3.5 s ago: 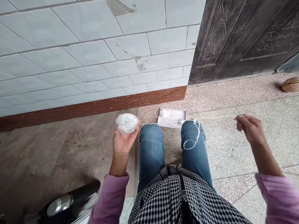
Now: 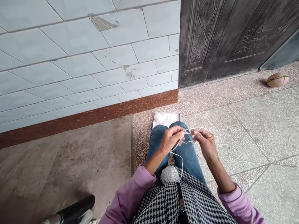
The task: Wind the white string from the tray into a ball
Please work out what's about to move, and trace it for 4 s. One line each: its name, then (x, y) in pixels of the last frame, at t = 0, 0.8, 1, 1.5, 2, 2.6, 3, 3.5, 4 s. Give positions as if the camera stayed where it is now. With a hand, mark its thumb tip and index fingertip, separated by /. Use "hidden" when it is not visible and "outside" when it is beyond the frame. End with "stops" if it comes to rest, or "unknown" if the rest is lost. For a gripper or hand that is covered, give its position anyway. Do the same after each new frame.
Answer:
loose white string: (188, 132) (193, 130) (189, 125) (179, 141) (190, 135) (198, 128) (200, 125) (191, 134) (192, 131)
left hand: (187, 132)/(184, 134) (179, 136)/(180, 145) (169, 131)/(171, 137) (161, 125)/(161, 128) (168, 127)/(167, 127) (177, 125)/(176, 129) (200, 123)/(201, 128) (143, 129)/(141, 127) (167, 128)/(170, 124)
right hand: (193, 131)/(193, 135) (216, 109)/(216, 111) (212, 106)/(214, 109) (207, 111)/(209, 111) (198, 127)/(197, 131) (216, 123)/(214, 127) (205, 122)/(205, 127) unknown

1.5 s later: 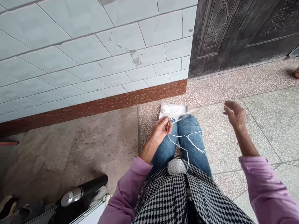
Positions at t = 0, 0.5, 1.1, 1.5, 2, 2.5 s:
loose white string: (188, 135) (200, 130) (210, 123) (213, 120) (200, 128) (201, 126)
left hand: (170, 117)/(169, 121) (177, 120)/(175, 120) (187, 119)/(185, 123) (213, 118)/(213, 123) (151, 120)/(149, 118) (176, 120)/(179, 117)
right hand: (220, 105)/(223, 105) (211, 122)/(208, 126) (231, 119)/(227, 123) (220, 117)/(217, 122) unknown

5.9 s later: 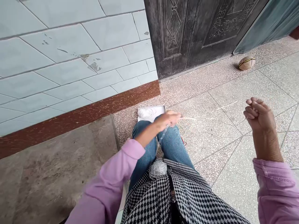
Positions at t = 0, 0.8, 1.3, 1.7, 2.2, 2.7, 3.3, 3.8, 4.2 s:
loose white string: (196, 119) (170, 127) (160, 126) (171, 132) (171, 133) (168, 117) (171, 116) (194, 114) (184, 115)
left hand: (183, 117)/(182, 121) (95, 118)/(97, 118) (114, 126)/(115, 122) (160, 129)/(164, 123) (158, 128)/(158, 134) (141, 101)/(144, 105) (148, 108)/(150, 108) (182, 116)/(189, 114) (178, 115)/(178, 118)

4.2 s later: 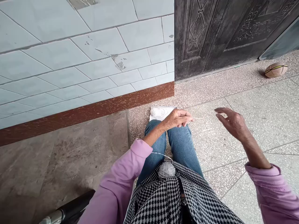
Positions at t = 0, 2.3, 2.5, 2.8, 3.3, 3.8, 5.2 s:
loose white string: (199, 119) (205, 125) (207, 125) (203, 126) (202, 121) (202, 127) (204, 131)
left hand: (193, 119)/(192, 122) (170, 104)/(175, 102) (198, 120)/(204, 119) (202, 124)/(202, 128) (194, 123)/(195, 126) (195, 127)/(197, 129) (196, 128)/(197, 135)
right hand: (214, 114)/(213, 114) (237, 127)/(237, 133) (216, 126)/(218, 135) (207, 123)/(207, 131) (203, 119)/(207, 128) (205, 120)/(204, 123) (211, 122)/(211, 130)

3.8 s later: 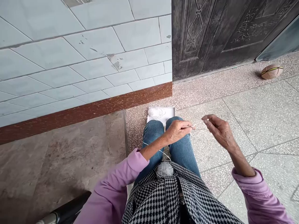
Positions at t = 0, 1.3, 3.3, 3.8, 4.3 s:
loose white string: (199, 129) (201, 133) (155, 146) (155, 146) (147, 144)
left hand: (192, 128)/(194, 130) (192, 130)/(193, 137) (166, 162)/(168, 160) unknown
right hand: (202, 121)/(201, 125) (207, 125)/(207, 132) unknown

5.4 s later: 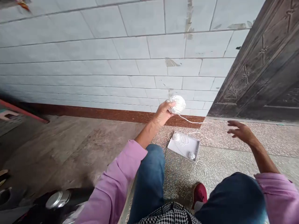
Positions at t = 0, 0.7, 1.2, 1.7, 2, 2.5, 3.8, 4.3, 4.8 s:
large ball of white string: (177, 104) (194, 120) (195, 118) (204, 127) (196, 117) (199, 127) (190, 114) (164, 99) (160, 99)
loose white string: (196, 123) (200, 144) (201, 135) (201, 148) (200, 145) (208, 126) (192, 129) (206, 120) (213, 131)
left hand: (175, 101)/(176, 99) (197, 120)/(197, 117) (199, 118)/(195, 115) (202, 126)/(207, 126) (197, 118)/(195, 115) (198, 131)/(202, 124) (191, 115)/(191, 113) (164, 97)/(163, 97) (160, 98)/(159, 97)
right hand: (219, 114)/(221, 109) (196, 128)/(196, 119) (199, 126)/(200, 130) (205, 118)/(208, 126) (194, 125)/(196, 132) (207, 117)/(208, 124) (192, 128)/(193, 134) (220, 125)/(219, 128) (254, 140)/(262, 150)

